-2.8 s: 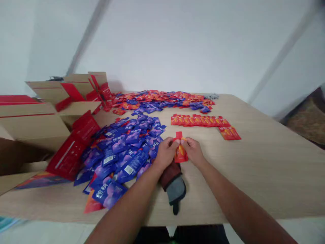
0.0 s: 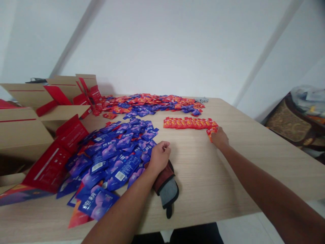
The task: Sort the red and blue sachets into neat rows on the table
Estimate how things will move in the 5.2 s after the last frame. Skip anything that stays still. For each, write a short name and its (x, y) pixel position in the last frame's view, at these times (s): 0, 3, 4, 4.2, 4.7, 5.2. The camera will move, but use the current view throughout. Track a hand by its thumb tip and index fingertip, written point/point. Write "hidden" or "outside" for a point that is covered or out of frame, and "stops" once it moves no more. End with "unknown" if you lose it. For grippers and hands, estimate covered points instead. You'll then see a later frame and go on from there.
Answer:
red sachet: hidden hidden (125, 128) (145, 130) (174, 145) (176, 142)
left hand: (169, 147)/(170, 145) (127, 131)/(122, 131) (123, 120)/(115, 128) (133, 118)/(126, 132) (172, 143)/(168, 147) (174, 148)/(173, 145)
right hand: (213, 132)/(216, 128) (179, 140)/(178, 139) (178, 140)/(177, 139) (175, 142)/(174, 142) (175, 140)/(177, 146) (180, 135)/(179, 140)

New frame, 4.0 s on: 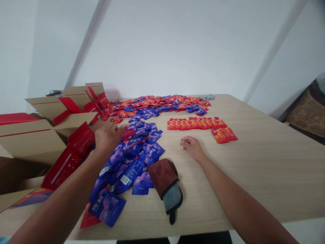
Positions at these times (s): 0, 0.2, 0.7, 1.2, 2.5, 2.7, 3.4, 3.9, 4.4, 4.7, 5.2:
red sachet: (126, 134) (144, 136) (175, 149) (178, 146) (180, 147) (180, 147) (192, 135) (215, 134) (214, 135) (212, 135) (211, 136)
left hand: (125, 125)/(119, 133) (134, 124)/(128, 137) (174, 146)/(171, 150) (177, 152)/(176, 148) (176, 156)/(177, 156) (176, 156)/(177, 157) (175, 153)/(175, 149) (176, 154)/(177, 151) (176, 154)/(177, 152) (176, 154)/(177, 152) (176, 155)/(178, 154)
right hand: (182, 142)/(181, 141) (178, 145)/(178, 145) (178, 143)/(180, 149) (182, 138)/(182, 143) (184, 137)/(185, 144) (184, 137)/(186, 143) (192, 131)/(193, 139) (217, 131)/(219, 134) (219, 131)/(221, 133) (219, 130)/(221, 130) (175, 142)/(174, 142)

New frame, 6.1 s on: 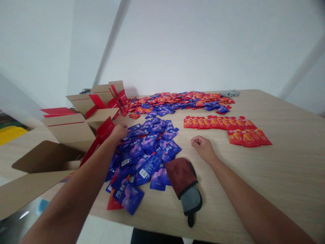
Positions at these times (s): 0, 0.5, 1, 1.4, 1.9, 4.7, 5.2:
left hand: (129, 130)/(129, 128) (158, 122)/(156, 119) (163, 127)/(161, 130) (149, 126)/(147, 128) (142, 131)/(143, 132) (141, 137)/(144, 135) (141, 137)/(143, 135)
right hand: (192, 142)/(191, 142) (191, 141)/(191, 142) (191, 141)/(190, 142) (191, 141)/(190, 142) (191, 142)/(190, 142) (173, 178)/(179, 184) (180, 180)/(186, 183)

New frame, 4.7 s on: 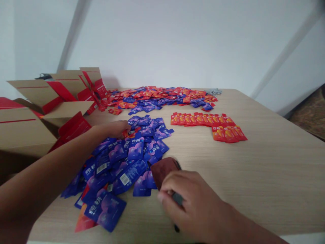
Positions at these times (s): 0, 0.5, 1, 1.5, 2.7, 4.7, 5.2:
red sachet: (127, 134) (127, 135) (126, 134) hidden (128, 120) hidden (187, 148)
right hand: (160, 186)/(167, 191) (167, 183)/(173, 186) (169, 180)/(176, 186) (170, 171)/(184, 178) (174, 155)/(172, 155) (178, 150)/(182, 139) (185, 154)/(192, 143)

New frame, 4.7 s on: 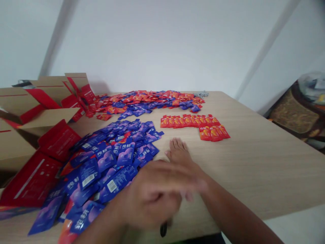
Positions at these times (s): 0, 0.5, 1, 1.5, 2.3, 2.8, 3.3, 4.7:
red sachet: hidden (175, 150) (177, 153) (197, 134) (198, 134) (197, 131) (200, 132) (201, 135)
left hand: (178, 177)/(179, 168) (167, 158)/(159, 156) (167, 163)/(161, 167) (165, 161)/(162, 164) (163, 161)/(163, 162) (163, 161)/(163, 162) (164, 161)/(163, 162) (128, 137)/(124, 140)
right hand: (167, 152)/(171, 141) (173, 155)/(180, 144) (174, 155)/(180, 149) (198, 129)/(199, 132) (202, 130)/(205, 128) (199, 134)/(199, 133) (200, 135)/(202, 133) (165, 149)/(164, 151)

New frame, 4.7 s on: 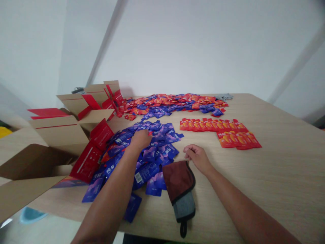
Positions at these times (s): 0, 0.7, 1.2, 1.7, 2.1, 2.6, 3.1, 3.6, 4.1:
red sachet: (150, 134) (148, 137) (154, 132) (179, 151) (177, 153) (183, 143) (191, 150) (189, 147) (215, 138)
left hand: (152, 136)/(148, 138) (150, 140)/(144, 141) (158, 127)/(154, 128) (179, 144)/(176, 144) (175, 143)/(171, 145) (183, 147)/(182, 150) (190, 156)/(189, 157) (187, 154)/(185, 152) (188, 158)/(189, 155)
right hand: (186, 150)/(185, 152) (186, 150)/(184, 152) (184, 151)/(182, 152) (179, 156)/(180, 161) (177, 161)/(180, 166) (182, 152)/(184, 158) (196, 142)/(196, 149) (193, 143)/(192, 148) (216, 133)/(217, 136)

